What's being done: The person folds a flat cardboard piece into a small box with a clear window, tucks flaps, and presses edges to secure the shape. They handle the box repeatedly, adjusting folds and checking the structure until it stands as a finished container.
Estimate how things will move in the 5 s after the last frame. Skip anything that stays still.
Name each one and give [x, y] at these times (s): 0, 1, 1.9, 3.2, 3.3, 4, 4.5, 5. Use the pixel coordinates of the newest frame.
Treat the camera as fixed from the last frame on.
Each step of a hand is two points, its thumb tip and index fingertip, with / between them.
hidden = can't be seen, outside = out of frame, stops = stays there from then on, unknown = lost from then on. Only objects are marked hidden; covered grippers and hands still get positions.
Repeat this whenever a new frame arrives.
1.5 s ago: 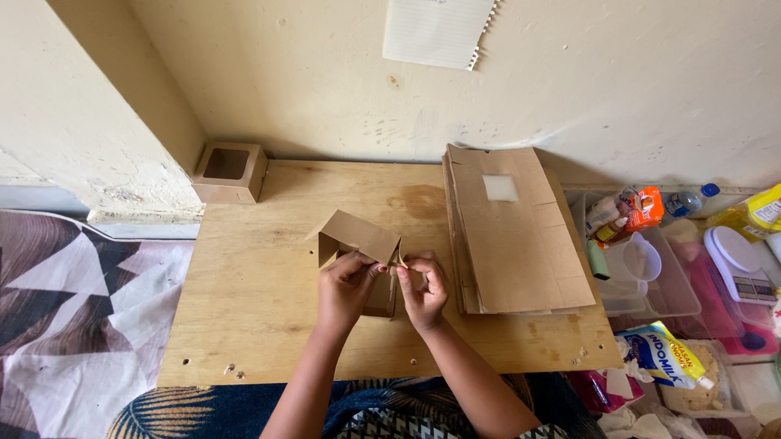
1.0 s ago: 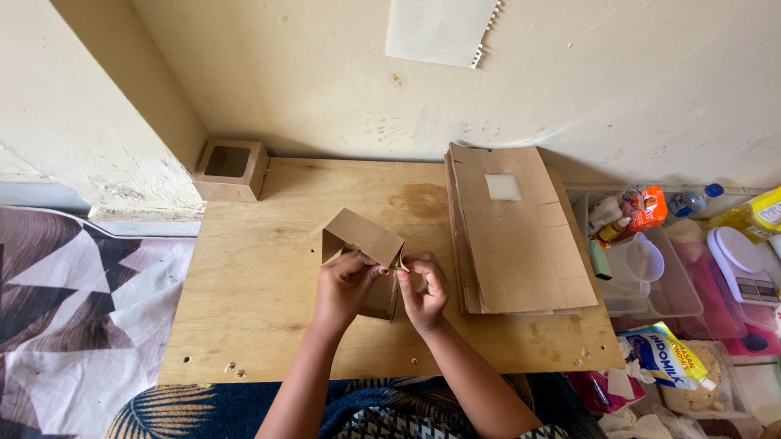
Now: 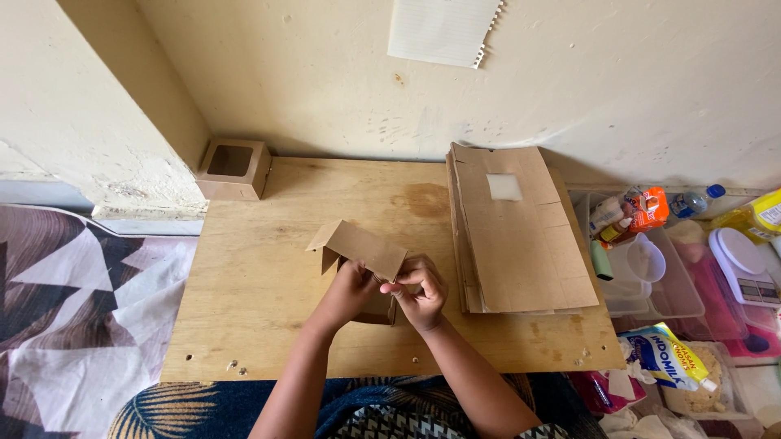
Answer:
brown cardboard window box: [362, 263] [367, 272] [346, 267] [336, 253] [337, 253] [343, 256] [339, 259] [335, 260]
left hand: [393, 269]/[385, 285] [421, 276]/[404, 268] [365, 270]/[371, 275] [345, 248]/[345, 257] [344, 247]/[345, 257] [367, 251]/[367, 271] [374, 266]/[375, 269] [372, 267]/[376, 260]
right hand: [382, 283]/[397, 281] [406, 271]/[419, 243] [393, 255]/[409, 230] [409, 257]/[391, 265] [407, 258]/[390, 264] [398, 260]/[397, 243] [381, 267]/[385, 252] [380, 269]/[379, 244]

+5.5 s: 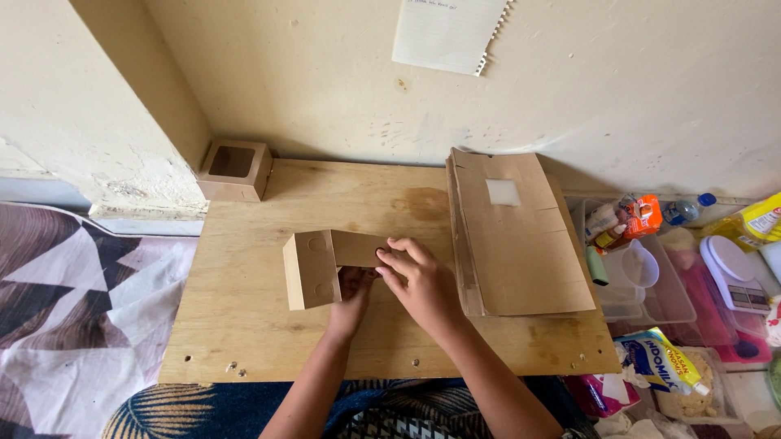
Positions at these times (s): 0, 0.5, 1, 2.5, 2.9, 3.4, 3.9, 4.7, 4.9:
brown cardboard window box: [337, 261] [339, 250] [338, 247] [340, 248] [333, 241] [331, 248] [328, 276] [336, 269] [346, 270]
left hand: [377, 266]/[375, 262] [372, 263]/[371, 263] [369, 265]/[369, 261] [367, 265]/[368, 259] [371, 262]/[372, 260] [375, 266]/[369, 261] [329, 265]/[339, 256] [376, 262]/[377, 260] [386, 278]/[371, 249]
right hand: [384, 271]/[380, 257] [387, 261]/[385, 261] [388, 260]/[387, 260] [381, 266]/[379, 264] [385, 263]/[381, 260] [382, 270]/[379, 265] [378, 277]/[379, 274] [382, 259]/[380, 260] [390, 246]/[389, 252]

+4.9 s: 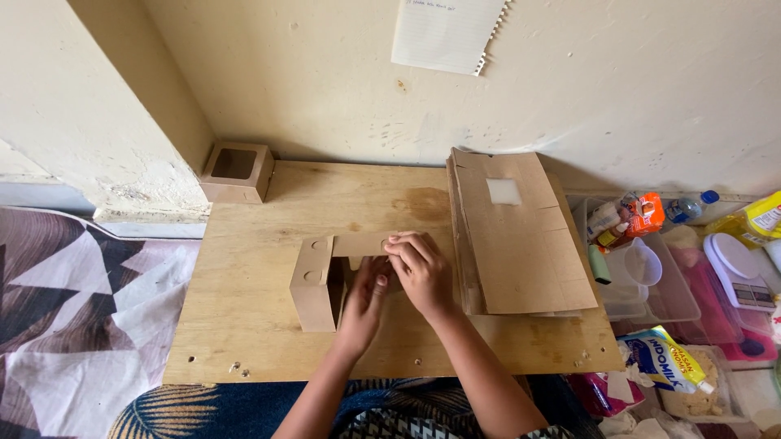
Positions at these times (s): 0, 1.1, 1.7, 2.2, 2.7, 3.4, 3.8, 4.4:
brown cardboard window box: [345, 271] [371, 258] [361, 251] [369, 250] [370, 252] [371, 251] [372, 254] [367, 263]
left hand: [386, 278]/[371, 250] [346, 243]/[350, 217] [341, 240]/[327, 225] [346, 240]/[339, 232] [344, 241]/[339, 235] [343, 247]/[338, 236] [338, 254]/[345, 228] [322, 257]/[346, 232]
right hand: [389, 246]/[388, 253] [373, 250]/[401, 205] [391, 248]/[395, 227] [389, 239]/[398, 227] [387, 234]/[400, 228] [390, 237]/[402, 238] [404, 243]/[403, 228] [403, 259]/[394, 237]

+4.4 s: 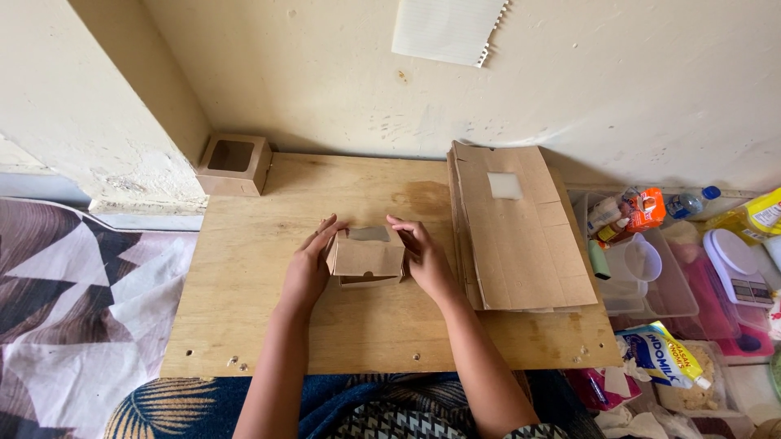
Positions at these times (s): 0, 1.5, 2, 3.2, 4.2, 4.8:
brown cardboard window box: [367, 255] [372, 251] [368, 251] [349, 256] [357, 248] [365, 259]
left hand: [322, 249]/[346, 224] [327, 252]/[338, 226] [327, 253]/[335, 222] [319, 281]/[324, 265] [347, 271]/[333, 241] [363, 267]/[342, 221]
right hand: [404, 252]/[394, 229] [397, 231]/[396, 218] [391, 243]/[385, 218] [363, 291]/[352, 252] [361, 277]/[344, 256] [375, 259]/[380, 230]

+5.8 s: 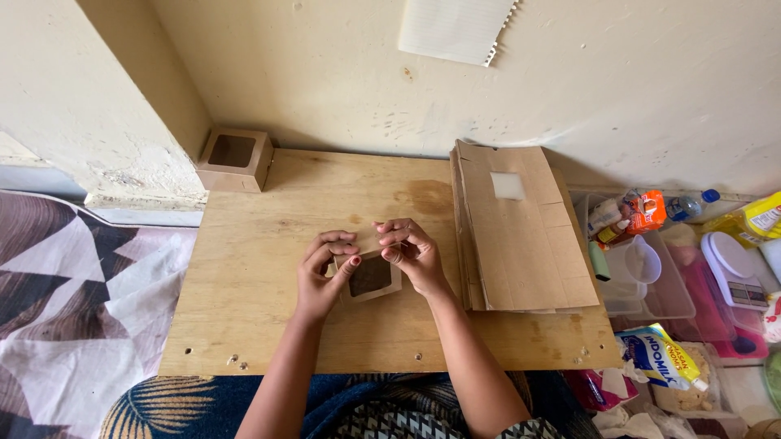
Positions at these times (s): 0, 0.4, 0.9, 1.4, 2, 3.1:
left hand: [359, 256]/[355, 249] [367, 251]/[362, 242] [361, 242]/[363, 236] [350, 239]/[355, 227] [357, 243]/[361, 214] [354, 239]/[354, 211]
right hand: [378, 249]/[379, 241] [373, 249]/[378, 238] [378, 239]/[381, 225] [393, 226]/[381, 217] [381, 236]/[381, 233] [375, 223]/[372, 225]

